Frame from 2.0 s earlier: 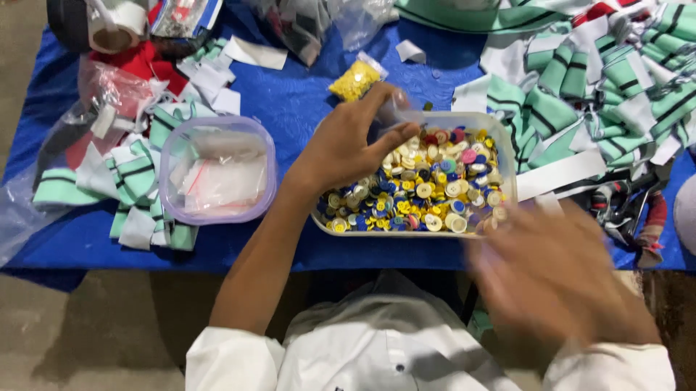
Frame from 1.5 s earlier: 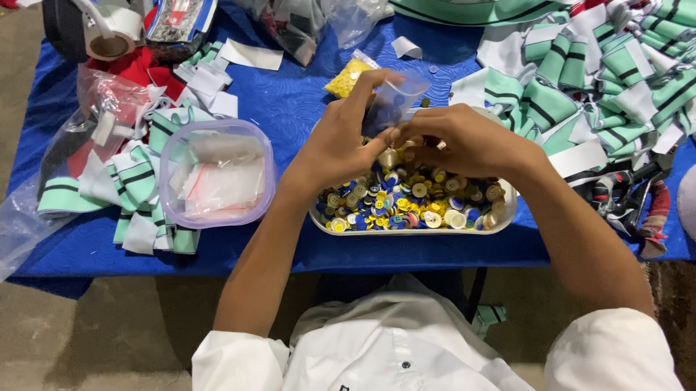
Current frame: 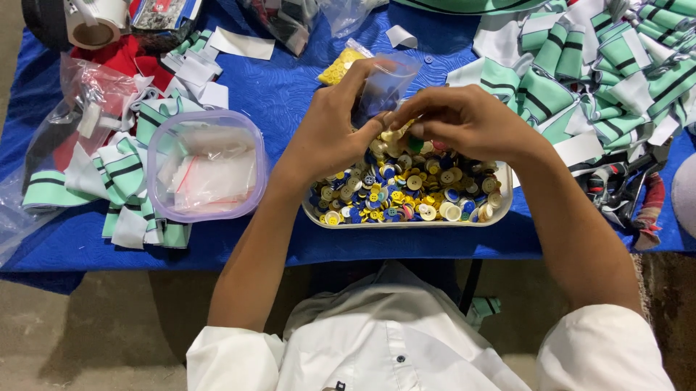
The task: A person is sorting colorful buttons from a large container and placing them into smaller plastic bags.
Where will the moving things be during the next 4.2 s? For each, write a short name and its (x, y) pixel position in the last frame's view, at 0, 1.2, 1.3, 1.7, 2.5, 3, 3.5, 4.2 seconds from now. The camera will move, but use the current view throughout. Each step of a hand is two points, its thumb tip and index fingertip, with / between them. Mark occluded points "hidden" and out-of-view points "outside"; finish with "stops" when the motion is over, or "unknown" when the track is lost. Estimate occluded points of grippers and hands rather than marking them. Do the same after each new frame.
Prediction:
small clear zip bag of blue buttons: (386, 87) (396, 118) (396, 119) (396, 118) (388, 107) stops
left hand: (393, 121)/(394, 73) (408, 140)/(387, 131) (408, 142)/(389, 132) (411, 139)/(390, 132) (406, 123)/(401, 107) stops
right hand: (414, 132)/(394, 122) (426, 109)/(416, 104) (420, 116)/(414, 108) (423, 106)/(413, 97) (405, 161)/(387, 135) (411, 128)/(407, 125) (409, 150)/(398, 137) (411, 137)/(406, 128)

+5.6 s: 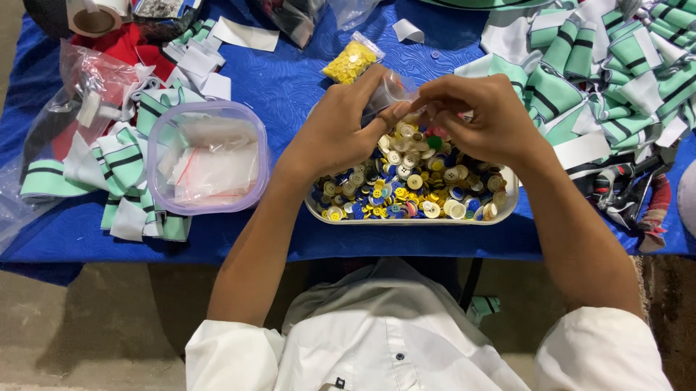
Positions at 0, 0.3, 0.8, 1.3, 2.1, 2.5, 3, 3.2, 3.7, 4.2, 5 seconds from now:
small clear zip bag of blue buttons: (388, 96) (387, 95) (391, 98) (399, 120) (395, 90) (396, 87) stops
left hand: (408, 111)/(401, 96) (409, 110)/(399, 99) (412, 114)/(400, 104) (417, 145)/(404, 124) (410, 132)/(405, 73) (412, 132)/(406, 65) (407, 123)/(408, 70) (407, 121)/(408, 70) (404, 118)/(409, 70) (401, 130)/(411, 74) (413, 126)/(401, 70)
right hand: (428, 112)/(412, 103) (431, 129)/(414, 118) (434, 125)/(426, 126) (423, 116)/(418, 114) (424, 126)/(412, 124) (415, 155)/(401, 137) (418, 154)/(412, 140) (415, 150)/(418, 137) (421, 134)/(405, 120) (420, 125)/(408, 118) (436, 126)/(410, 129)

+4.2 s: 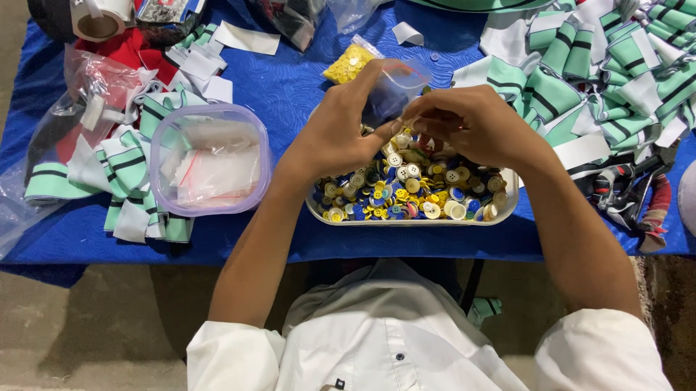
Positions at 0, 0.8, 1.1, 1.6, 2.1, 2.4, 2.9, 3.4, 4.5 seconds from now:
small clear zip bag of blue buttons: (393, 92) (392, 88) (389, 86) (391, 102) (394, 115) (397, 122) (385, 100) (383, 97) (387, 101)
left hand: (400, 132)/(409, 77) (412, 129)/(399, 73) (387, 117)/(403, 67) (410, 126)/(404, 81) (419, 132)/(393, 122) (417, 148)/(399, 126) (412, 115)/(401, 101) (408, 109)/(392, 100) (412, 115)/(396, 104)
right hand: (419, 128)/(407, 120) (435, 129)/(409, 132) (422, 137)/(416, 126) (420, 139)/(429, 130) (432, 119)/(423, 112) (429, 128)/(424, 115) (435, 112)/(423, 107) (404, 192)/(379, 163) (417, 126)/(401, 120)

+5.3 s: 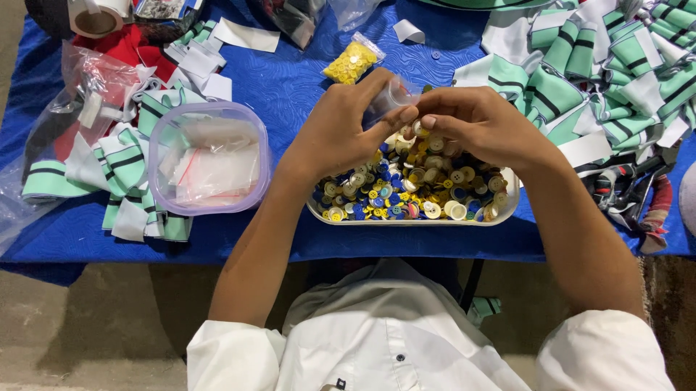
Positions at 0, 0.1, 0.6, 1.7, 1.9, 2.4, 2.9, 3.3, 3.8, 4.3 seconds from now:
small clear zip bag of blue buttons: (389, 101) (389, 101) (387, 96) (387, 94) (385, 93) (387, 96) (383, 99) (394, 105) (397, 121) (390, 109)
left hand: (416, 115)/(401, 103) (416, 114)/(402, 102) (411, 108)/(396, 97) (411, 106)/(392, 97) (409, 105)/(391, 98) (410, 109)/(390, 99) (410, 110)/(392, 97) (415, 121)/(389, 116) (421, 142)/(401, 128) (417, 123)/(390, 117)
right hand: (423, 120)/(406, 115) (423, 122)/(408, 116) (420, 136)/(401, 129) (401, 175)/(387, 170) (409, 165)/(395, 159) (403, 139)/(389, 129) (419, 112)/(411, 100) (426, 94)/(421, 84) (416, 105)/(419, 94) (437, 86)/(432, 75)

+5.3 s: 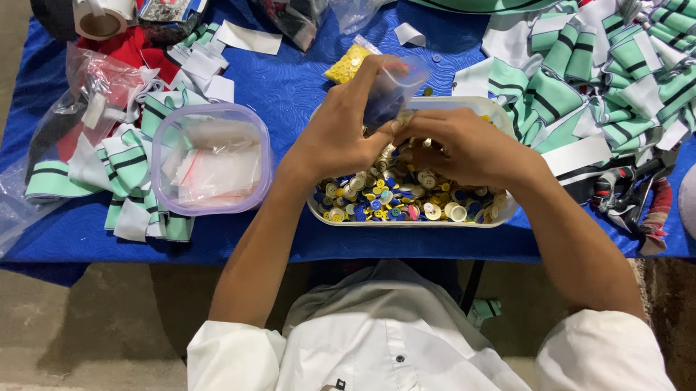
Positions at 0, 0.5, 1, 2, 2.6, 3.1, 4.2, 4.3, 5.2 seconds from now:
small clear zip bag of blue buttons: (393, 92) (392, 85) (390, 80) (391, 97) (400, 110) (396, 118) (404, 115) stops
left hand: (398, 126)/(404, 74) (400, 121)/(402, 68) (409, 123)/(395, 66) (413, 116)/(400, 91) (417, 138)/(404, 105) (414, 145)/(406, 121) (409, 154)/(410, 116) (411, 156)/(413, 116) (400, 141)/(414, 119)
right hand: (410, 157)/(391, 139) (412, 145)/(398, 134) (426, 114)/(411, 111) (423, 144)/(410, 135) (438, 111)/(441, 98) (426, 114)/(426, 101) (425, 114)/(425, 103) (425, 113)/(426, 103) (430, 107)/(422, 102)

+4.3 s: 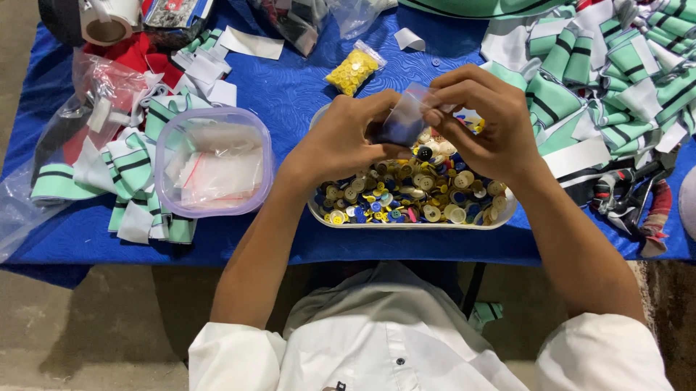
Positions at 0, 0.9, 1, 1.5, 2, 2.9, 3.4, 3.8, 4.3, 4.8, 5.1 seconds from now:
small clear zip bag of blue buttons: (405, 117) (403, 114) (400, 113) (404, 112) (399, 99) (393, 104) (389, 99) (402, 124) (394, 110) stops
left hand: (411, 158)/(413, 119) (400, 143)/(414, 122) (396, 137)/(411, 120) (406, 143)/(407, 109) (404, 123)/(406, 97) (414, 122)/(386, 109) (408, 112)/(392, 107) (423, 144)/(411, 122) (415, 125)/(404, 114) (413, 127)/(400, 117) (414, 121)/(399, 115)
right hand: (425, 116)/(426, 106) (430, 110)/(422, 105) (429, 110)/(422, 106) (529, 163)/(528, 114) (639, 266)/(632, 239) (408, 157)/(389, 141) (418, 114)/(414, 108) (427, 108)/(431, 102) (409, 159)/(403, 148) (410, 170)/(388, 153) (412, 145)/(405, 138)

